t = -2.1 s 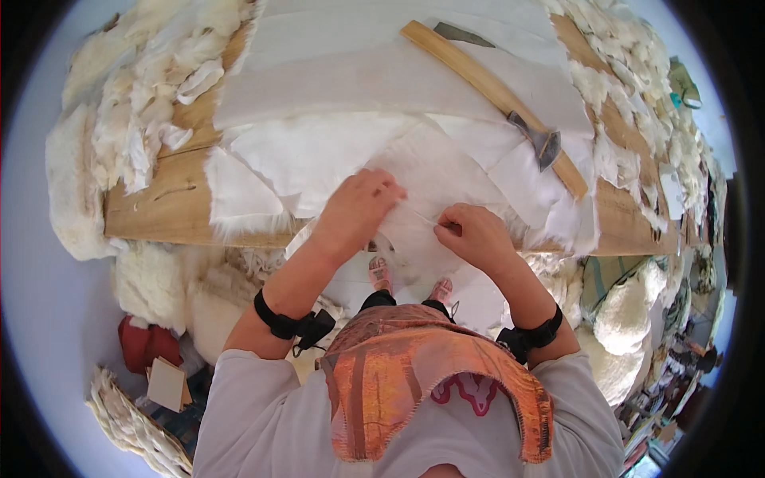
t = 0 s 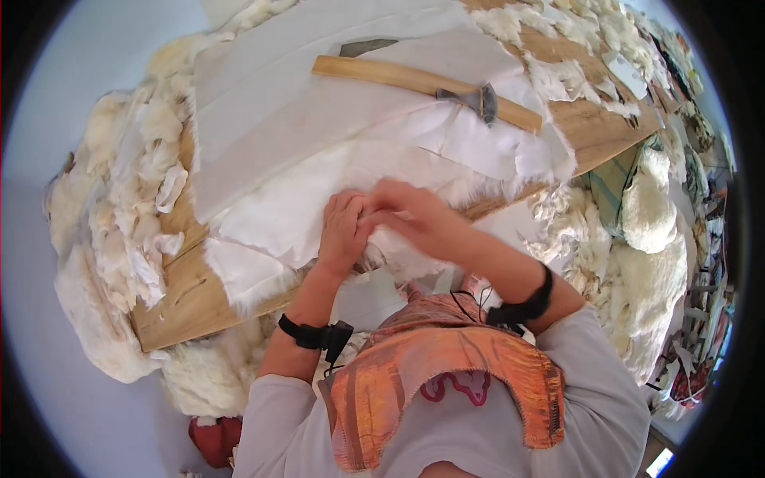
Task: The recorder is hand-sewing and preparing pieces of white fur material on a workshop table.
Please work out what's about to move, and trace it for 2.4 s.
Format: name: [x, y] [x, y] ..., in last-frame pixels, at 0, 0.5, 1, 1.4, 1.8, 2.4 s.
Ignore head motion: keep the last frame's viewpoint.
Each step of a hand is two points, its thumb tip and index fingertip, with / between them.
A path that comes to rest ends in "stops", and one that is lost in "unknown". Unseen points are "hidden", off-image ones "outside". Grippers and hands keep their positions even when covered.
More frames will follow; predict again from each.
white sewing thread with needle: hidden [444, 220] [430, 309] [374, 243] [407, 257] [376, 237]
white fur piece: [397, 239] [406, 230] [408, 230] [413, 238] [406, 223] [413, 234]
left hand: [372, 216]/[371, 208] [375, 218]/[372, 212] [377, 219]/[374, 212] [393, 238]/[390, 231] [388, 216]/[382, 210] [397, 234]/[397, 223]
right hand: [387, 217]/[380, 213] [484, 243]/[485, 237] [470, 376]/[460, 378] [405, 218]/[391, 196] [426, 290]/[420, 281] [404, 205]/[397, 201]

